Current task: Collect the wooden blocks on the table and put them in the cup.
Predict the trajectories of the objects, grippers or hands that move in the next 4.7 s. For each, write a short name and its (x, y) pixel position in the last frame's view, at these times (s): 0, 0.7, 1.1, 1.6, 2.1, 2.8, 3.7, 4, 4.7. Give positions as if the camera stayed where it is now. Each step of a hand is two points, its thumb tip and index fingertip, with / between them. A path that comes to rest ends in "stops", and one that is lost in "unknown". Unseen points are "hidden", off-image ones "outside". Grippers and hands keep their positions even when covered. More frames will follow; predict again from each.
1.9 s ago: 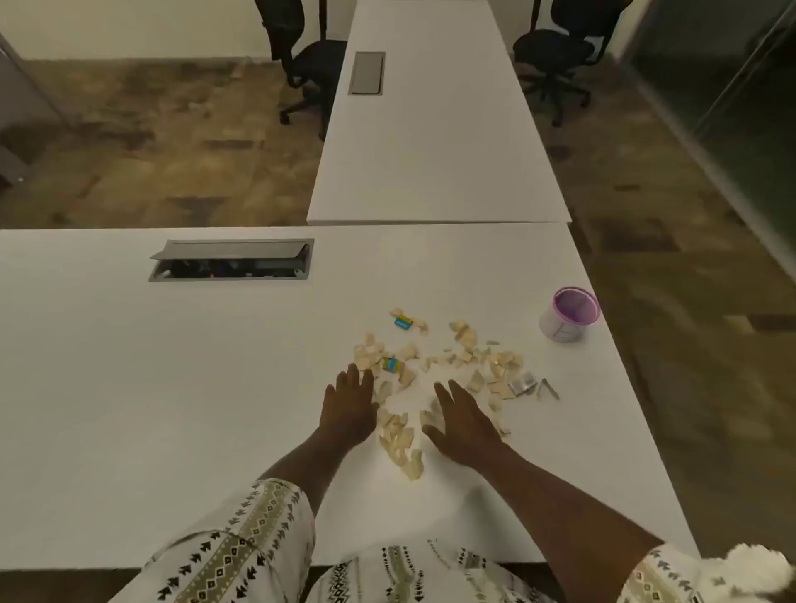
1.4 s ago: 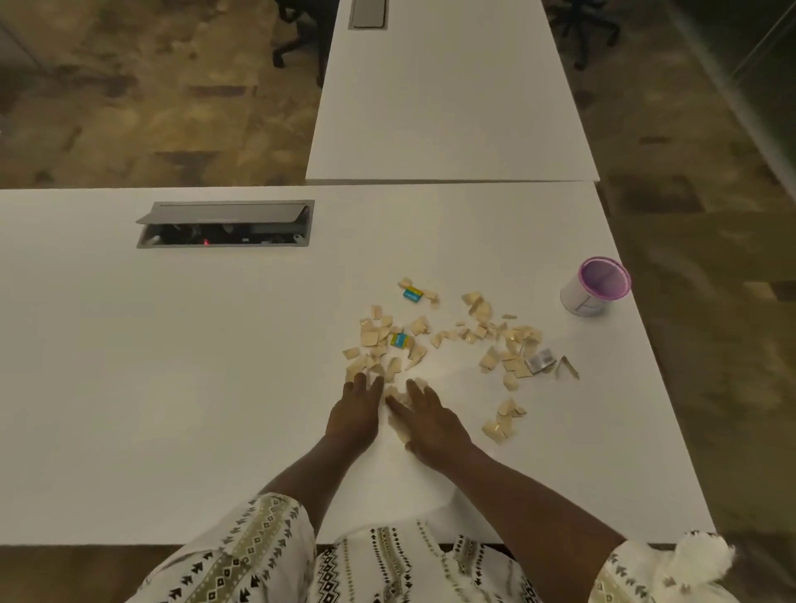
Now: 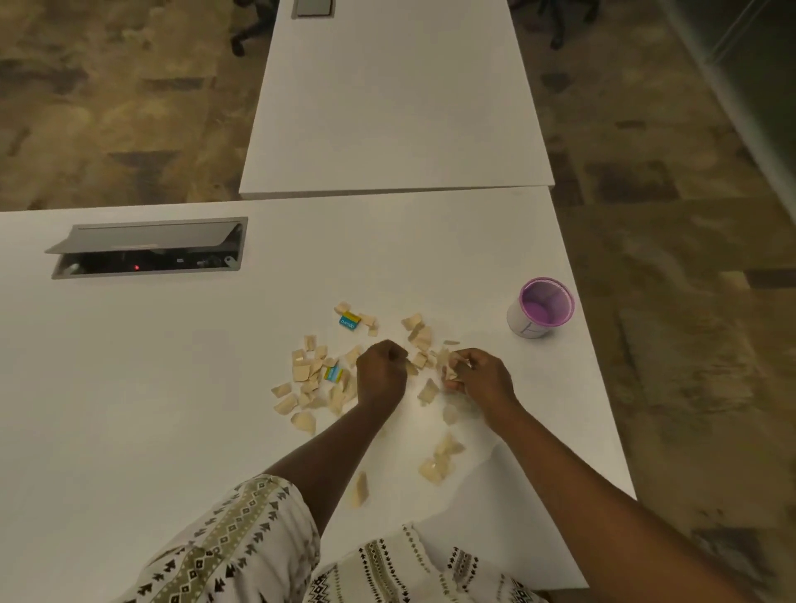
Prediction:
small silver-grey piece: (483, 391) (483, 391) (483, 391) (483, 391) hidden hidden (532, 332) (555, 304) hidden
handful of wooden blocks: (450, 368) (552, 305) (542, 309) (532, 309) (532, 309) (532, 309) (532, 309) hidden hidden
handful of wooden blocks: (440, 459) (440, 459) (440, 459) (440, 459) (440, 459) (436, 459) (536, 341) (537, 305) (538, 312)
left hand: (394, 358)/(404, 357) (532, 289)/(541, 288) (534, 295)/(545, 286) (422, 387)/(419, 377) (372, 490)/(343, 451) (348, 466)/(350, 464) (462, 347)/(466, 342) (522, 293)/(525, 286) (545, 282)/(540, 283)
right hand: (454, 362)/(449, 363) (561, 300)/(556, 302) (574, 295)/(568, 298) (485, 398)/(507, 373) (458, 417)/(463, 396) (420, 477)/(407, 452) (513, 332)/(522, 327) (541, 296)/(549, 300) (565, 275)/(569, 283)

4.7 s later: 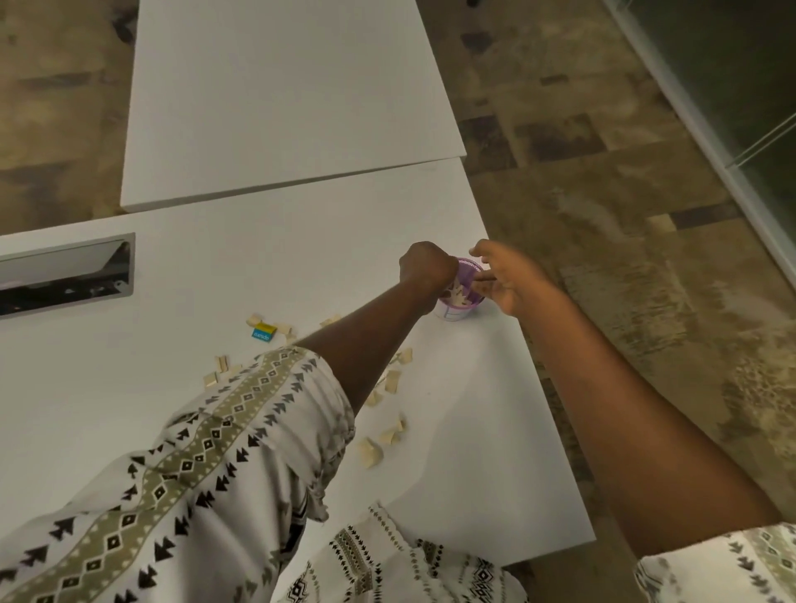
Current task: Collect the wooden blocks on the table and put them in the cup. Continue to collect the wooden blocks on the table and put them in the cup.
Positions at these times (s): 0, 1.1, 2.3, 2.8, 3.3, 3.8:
handful of wooden blocks: hidden (263, 426) (275, 442) (331, 400) (412, 340) (469, 282)
left hand: (451, 265)/(449, 266) (271, 509)/(223, 503) (222, 457)/(231, 446) (262, 438)/(266, 426) (383, 343)/(383, 341) (460, 262)/(457, 270)
right hand: (469, 256)/(474, 264) (350, 455)/(346, 448) (301, 449)/(288, 439) (325, 396)/(323, 395) (411, 334)/(406, 326) (489, 270)/(482, 269)

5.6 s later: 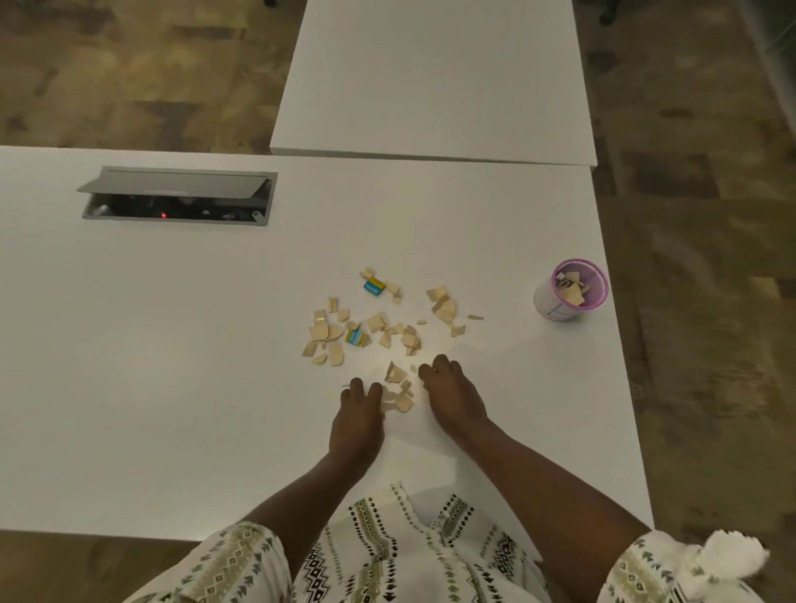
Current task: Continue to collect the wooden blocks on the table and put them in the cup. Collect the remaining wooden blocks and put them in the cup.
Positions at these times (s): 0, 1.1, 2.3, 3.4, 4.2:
handful of wooden blocks: (417, 379) (483, 346) (582, 288) (572, 284) (572, 284)
handful of wooden blocks: hidden hidden hidden (414, 388) (378, 381)
left hand: (377, 414)/(377, 393) (431, 341)/(441, 338) (578, 259)/(590, 263) (367, 400)/(342, 384) (332, 383)/(317, 350)
right hand: (437, 385)/(425, 377) (495, 335)/(480, 339) (613, 272)/(598, 273) (463, 383)/(486, 350) (373, 421)/(373, 357)

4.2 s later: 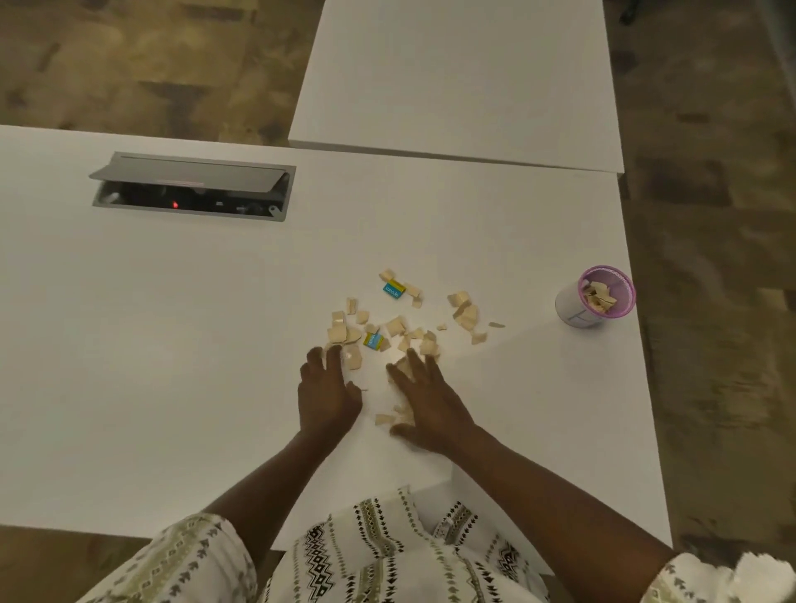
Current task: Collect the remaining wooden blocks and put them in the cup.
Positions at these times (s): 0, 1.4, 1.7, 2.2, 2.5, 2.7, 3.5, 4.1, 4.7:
handful of wooden blocks: (398, 388) (469, 361) (510, 362) (545, 351) (600, 314) (632, 294) (614, 297) (599, 294) (599, 294)
left hand: (350, 388)/(335, 353) (409, 357)/(406, 365) (457, 349)/(456, 355) (515, 334)/(517, 338) (562, 306)/(562, 307) (613, 288)/(617, 287) (557, 286)/(551, 299) (398, 391)/(401, 399) (422, 381)/(422, 386)
right hand: (392, 429)/(393, 362) (473, 360)/(470, 349) (509, 355)/(510, 346) (559, 340)/(548, 335) (604, 305)/(596, 296) (640, 279)/(636, 272) (622, 290)/(606, 292) (616, 347)/(621, 335) (621, 327)/(613, 308)

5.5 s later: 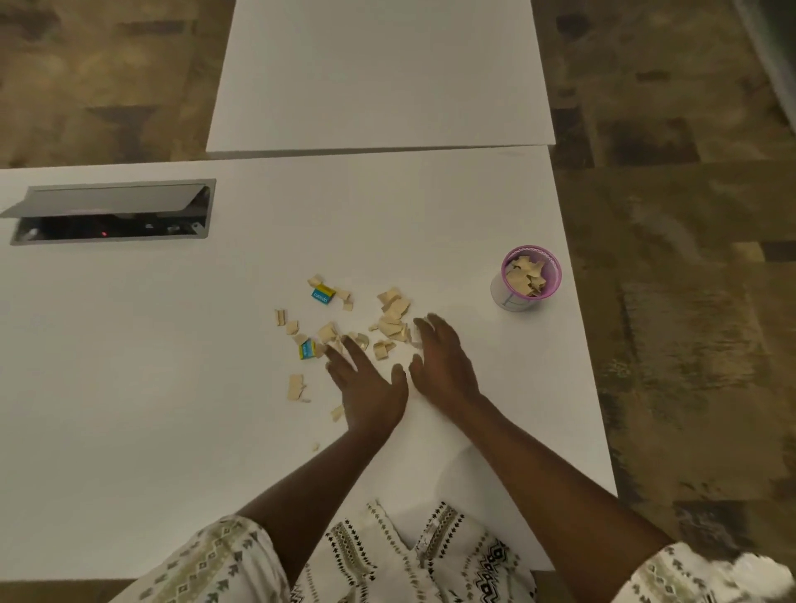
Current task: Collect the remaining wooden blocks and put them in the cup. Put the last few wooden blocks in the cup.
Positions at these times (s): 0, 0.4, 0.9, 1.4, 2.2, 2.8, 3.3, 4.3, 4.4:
handful of wooden blocks: (393, 313) (385, 323) (378, 366) (416, 352) (535, 268) stops
left hand: (399, 364)/(342, 340) (347, 388)/(293, 379) (353, 402)/(355, 391) (365, 366)/(367, 366) (510, 270)/(520, 267) (453, 311)/(456, 310) (352, 376)/(355, 378) (326, 363)/(327, 350) (303, 359)/(303, 346)
right hand: (417, 356)/(421, 317) (376, 361)/(378, 302) (397, 372)/(387, 365) (416, 353)/(407, 342) (549, 255)/(542, 247) (489, 315)/(515, 268) (490, 291)/(513, 264) (395, 345)/(392, 323) (404, 341)/(415, 309)

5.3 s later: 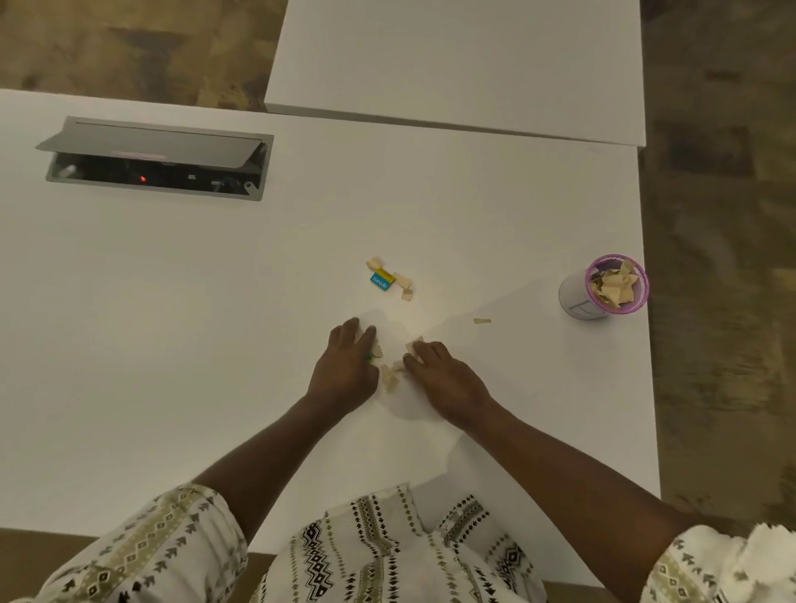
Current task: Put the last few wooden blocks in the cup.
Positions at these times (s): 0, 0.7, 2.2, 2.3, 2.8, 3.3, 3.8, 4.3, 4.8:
blue and yellow block: (383, 279) (383, 279) (383, 279) (383, 279) (383, 279) (387, 311) (392, 345) (397, 381) (395, 385)
blue and yellow block: (372, 356) hidden (596, 284) stops
handful of wooden blocks: (396, 363) (508, 338) (619, 282) stops
left hand: (366, 364)/(368, 330) (373, 360)/(386, 359) (555, 292)/(551, 295) (554, 321)/(557, 308) (551, 335)/(548, 315) (382, 295)/(382, 274) (379, 316)/(386, 315) (385, 378)/(386, 367) (371, 388)/(372, 372)
right hand: (426, 381)/(414, 361) (510, 340)/(506, 334) (577, 331)/(601, 288) (576, 329)/(600, 288) (592, 329)/(612, 300) (470, 351)/(493, 309) (418, 315)/(406, 272) (448, 363)/(437, 317) (396, 408)/(400, 346)

